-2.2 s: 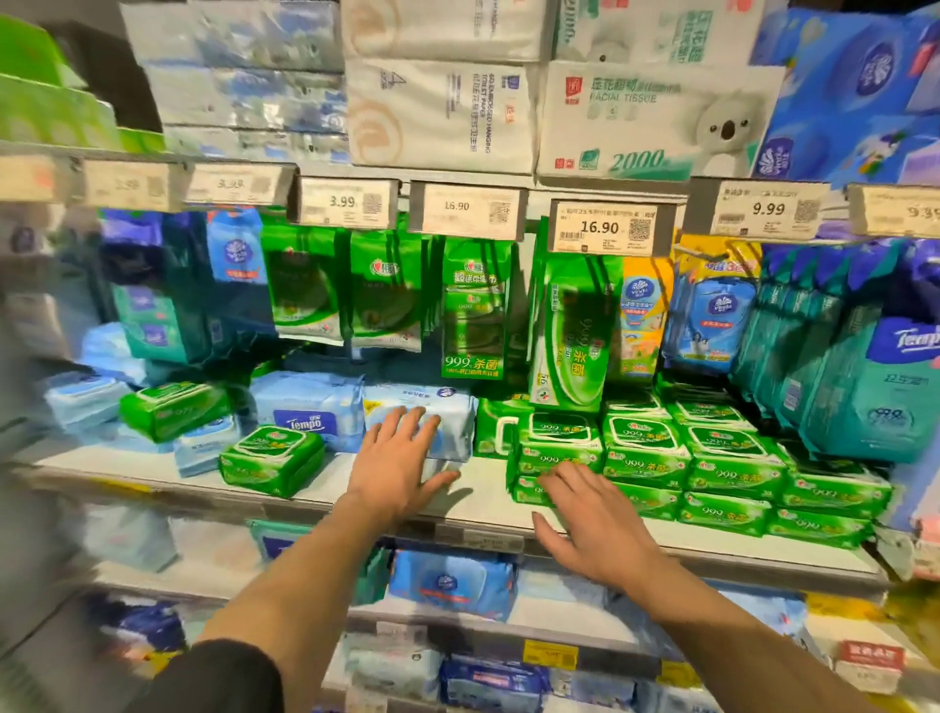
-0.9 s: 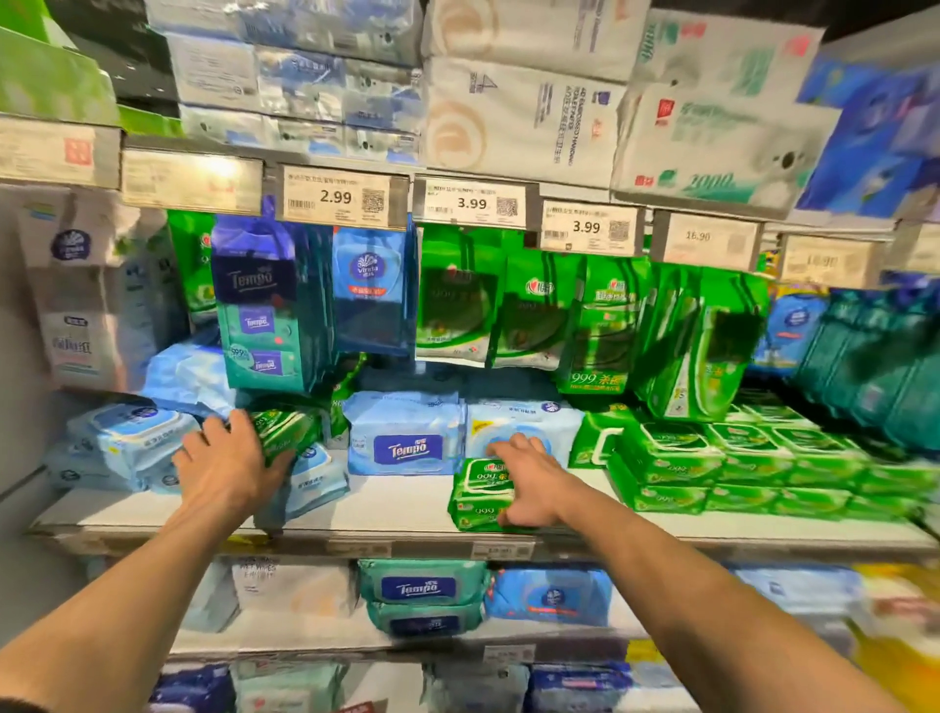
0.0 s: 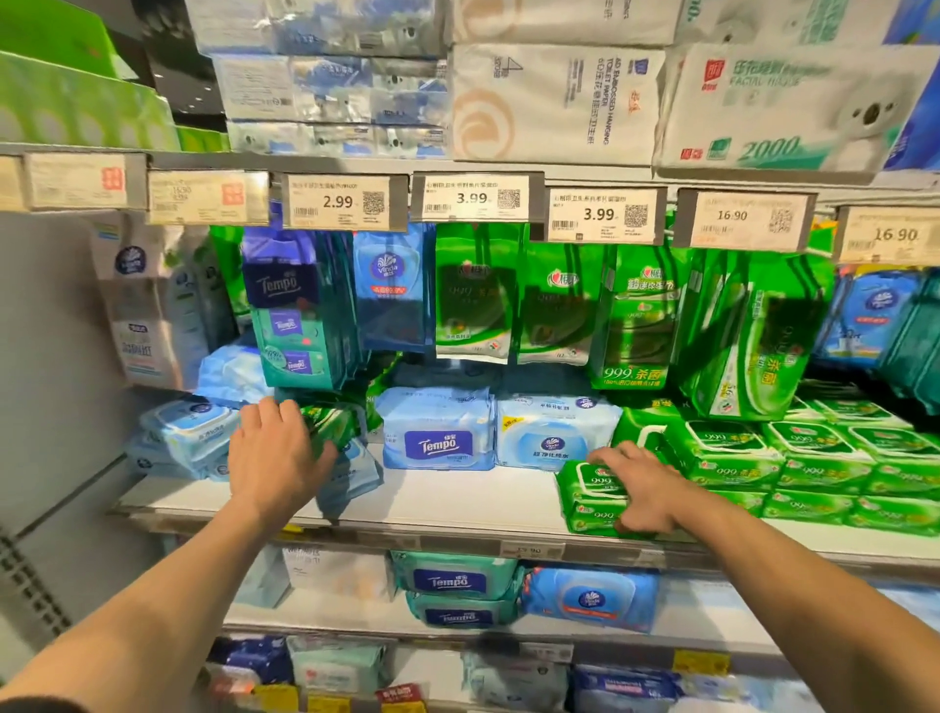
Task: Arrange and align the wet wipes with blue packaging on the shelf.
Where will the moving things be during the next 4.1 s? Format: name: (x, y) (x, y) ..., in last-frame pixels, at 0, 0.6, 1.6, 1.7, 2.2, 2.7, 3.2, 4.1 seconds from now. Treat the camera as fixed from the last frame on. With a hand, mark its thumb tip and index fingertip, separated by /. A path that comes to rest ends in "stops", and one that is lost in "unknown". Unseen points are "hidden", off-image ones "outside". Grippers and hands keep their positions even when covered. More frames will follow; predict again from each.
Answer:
green wet wipes pack: (599, 498) (622, 504) (630, 510) stops
green wet wipes pack: (320, 428) (301, 436) stops
large blue Tempo wipes pack: (436, 429) (436, 428) (435, 432) (433, 435) (435, 445) (452, 474) (434, 481) (418, 489)
large pale blue Vinda wipes pack: (555, 432) (555, 432) (555, 432) (555, 432) (550, 435) (550, 430) (531, 446) (422, 407)
left hand: (328, 450)/(291, 435) (465, 461)/(448, 381) (447, 460)/(438, 384) (447, 462)/(441, 375) (444, 478)/(440, 413) (445, 516)/(454, 427) (421, 522)/(434, 437) (399, 525)/(412, 441)
right hand: (624, 523)/(588, 455) (650, 528)/(613, 455) (576, 480)/(576, 418) (572, 483)/(573, 420) (569, 465)/(572, 401) (541, 451)/(547, 391) (528, 469)/(525, 419) (420, 436)/(423, 394)

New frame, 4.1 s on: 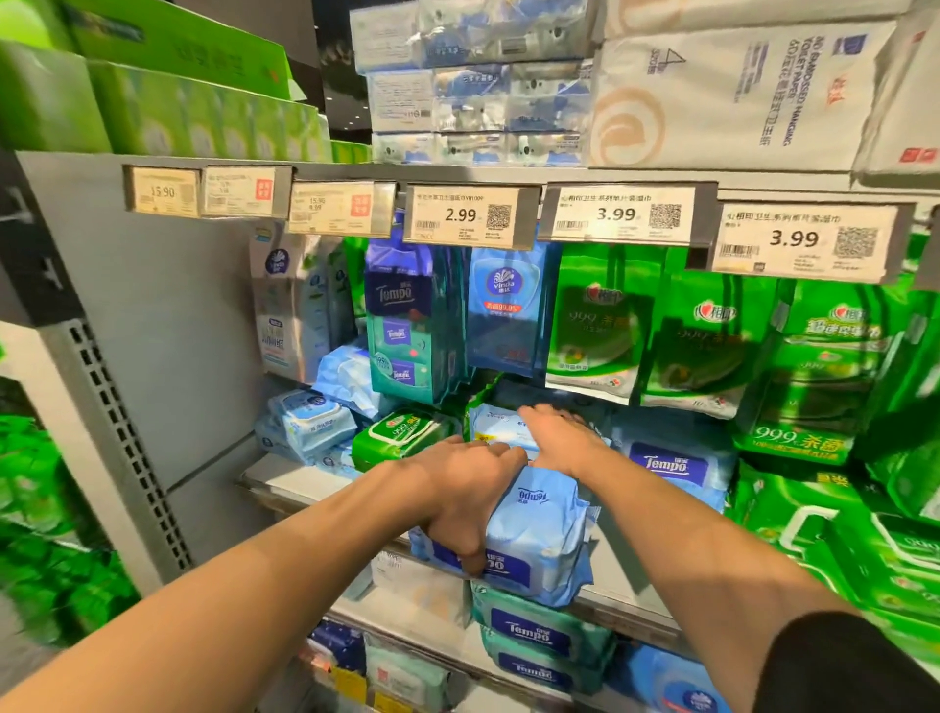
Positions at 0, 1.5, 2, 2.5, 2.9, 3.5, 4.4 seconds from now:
large blue Tempo wipes pack: (507, 526) (675, 495) (670, 494) (671, 498) (679, 498) stops
large pale blue Vinda wipes pack: (521, 432) (529, 455) stops
large blue Tempo wipes pack: (352, 379) (352, 379) (352, 379) (352, 379) (352, 379) (352, 379) (362, 362)
left hand: (483, 568)/(507, 475) (672, 539)/(686, 466) (680, 531)/(706, 439) (677, 526)/(678, 443) (486, 500)/(497, 457) (341, 423)/(313, 372) (386, 400)/(353, 347)
right hand: (516, 465)/(524, 418) (828, 646)/(795, 567) (826, 650)/(804, 571) (805, 668)/(802, 573) (520, 554)/(543, 468) (364, 497)/(402, 431) (445, 517)/(486, 453)

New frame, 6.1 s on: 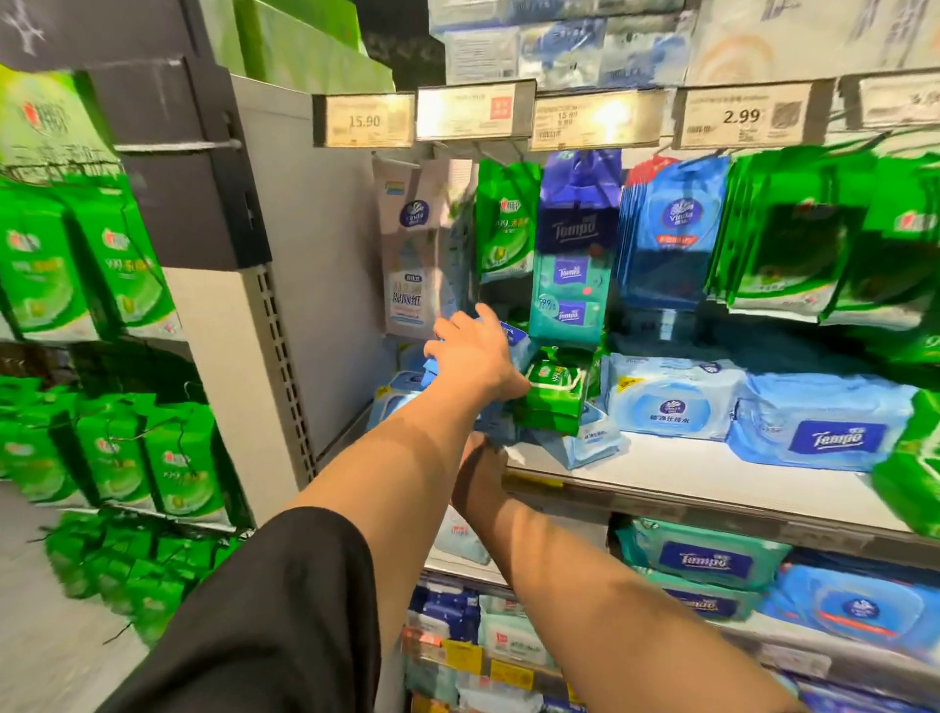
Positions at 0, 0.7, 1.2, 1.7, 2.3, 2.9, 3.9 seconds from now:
large blue Tempo wipes pack: (492, 357) (486, 352) (502, 331) (582, 324) (864, 380) (829, 390) (739, 438)
small blue Vinda wipes pack: (399, 400) (450, 397) (486, 396) (522, 403) (745, 499) (846, 487) (804, 459)
left hand: (515, 384)/(475, 312) (509, 353)/(479, 319) (522, 332)/(484, 291) (561, 390)/(550, 259) (812, 442)/(808, 326) (838, 432)/(757, 354) (758, 414)/(709, 468)

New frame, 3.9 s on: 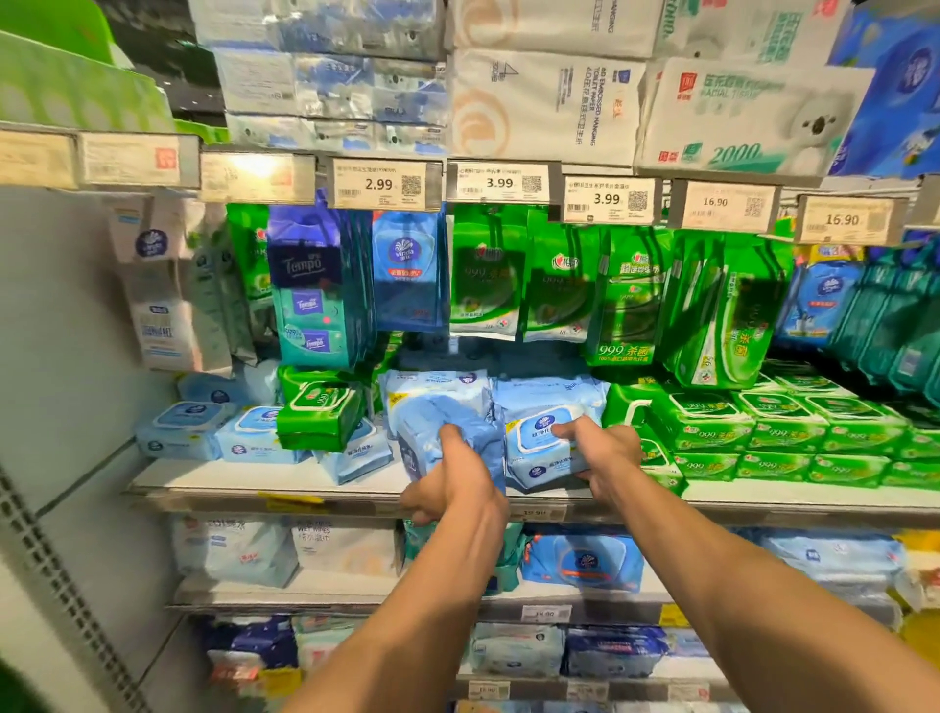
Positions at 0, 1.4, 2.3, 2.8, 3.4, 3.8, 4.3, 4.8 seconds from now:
large blue Tempo wipes pack: (448, 441) (491, 455) (535, 452) (541, 450) (542, 442) stops
small blue Vinda wipes pack: (546, 444) (608, 434) (648, 440) (668, 407) (662, 413) (635, 402) (420, 430) (422, 443)
left hand: (458, 420)/(434, 469) (480, 489)/(513, 408) (563, 487)/(559, 405) (536, 490)/(557, 404) (538, 481)/(556, 392) (539, 472)/(527, 388) (340, 444)/(337, 391) (346, 427)/(293, 400)
right hand: (549, 430)/(566, 441) (609, 418)/(636, 432) (658, 436)/(670, 447) (678, 401)/(686, 414) (675, 409)/(679, 420) (645, 402)/(652, 407) (424, 409)/(448, 430) (417, 433)/(456, 443)

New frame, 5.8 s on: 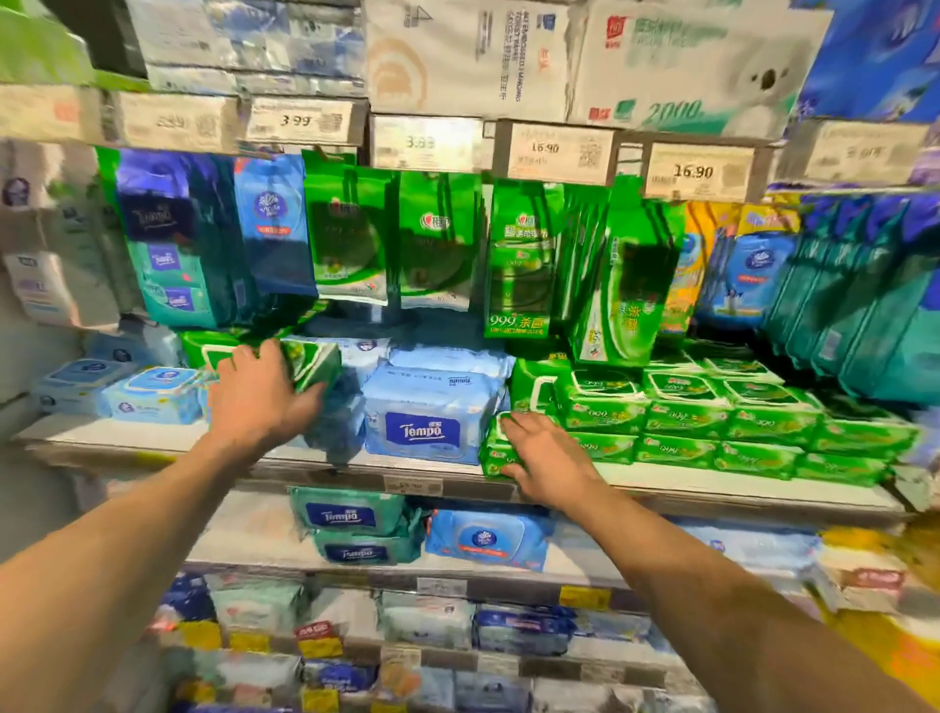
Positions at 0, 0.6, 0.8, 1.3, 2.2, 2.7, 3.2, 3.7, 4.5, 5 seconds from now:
green wet wipes pack: (294, 368) (420, 348) (451, 345) (542, 370) (545, 385) (539, 391) (541, 395) (541, 398) stops
left hand: (322, 387)/(271, 367) (436, 375)/(403, 319) (464, 369)/(434, 311) (548, 397)/(544, 325) (536, 402)/(553, 341) (525, 405)/(556, 349) (540, 447)/(551, 354) (539, 453)/(561, 376) (509, 461)/(549, 361) (503, 455)/(537, 370)
right hand: (501, 465)/(502, 413) (516, 444)/(515, 396) (521, 446)/(516, 395) (565, 429)/(564, 432) (592, 438)/(604, 384) (626, 419)/(616, 380) (596, 426)/(604, 371) (592, 427)/(594, 381) (546, 452)/(587, 369) (536, 453)/(561, 381)

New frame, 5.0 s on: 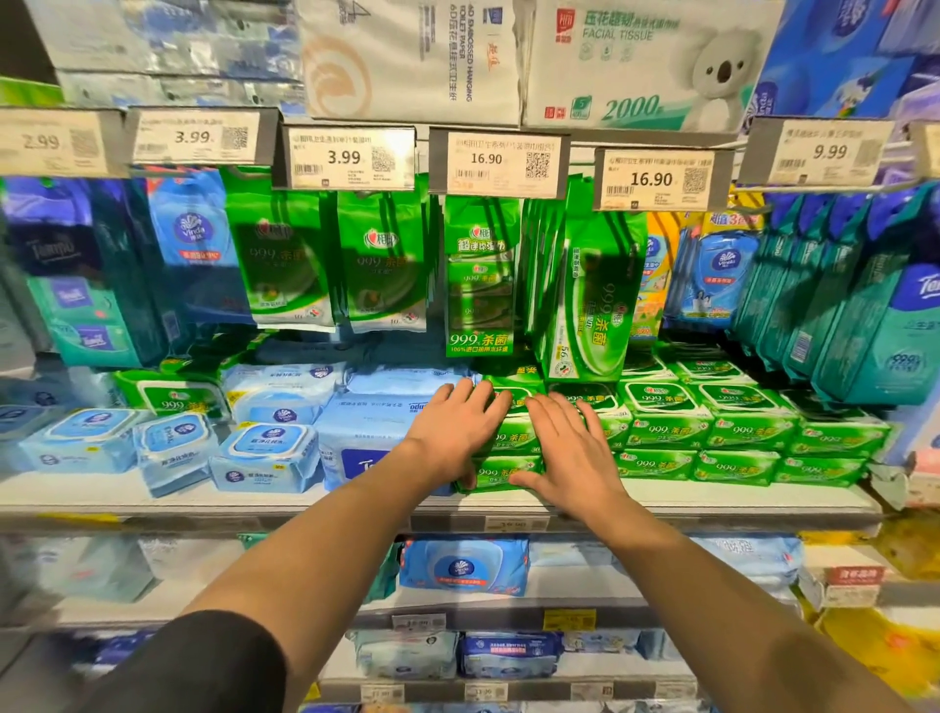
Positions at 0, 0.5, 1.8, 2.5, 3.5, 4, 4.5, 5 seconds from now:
small blue Vinda wipes pack: (266, 456) (266, 456) (246, 455) (252, 455) (256, 453) (254, 452) (239, 455) (241, 455)
small blue Vinda wipes pack: (176, 450) (176, 450) (172, 454) (183, 458) (11, 429) outside outside outside
left hand: (472, 482)/(503, 388) (400, 450)/(377, 372) (129, 482)/(145, 412) (119, 510)/(191, 412) outside outside outside (0, 420)/outside
right hand: (507, 477)/(530, 398) (499, 470)/(535, 386) (239, 485)/(252, 434) (248, 486)/(255, 438) (261, 483)/(253, 439) (247, 489)/(251, 438) (216, 489)/(241, 437) (217, 487)/(242, 435)

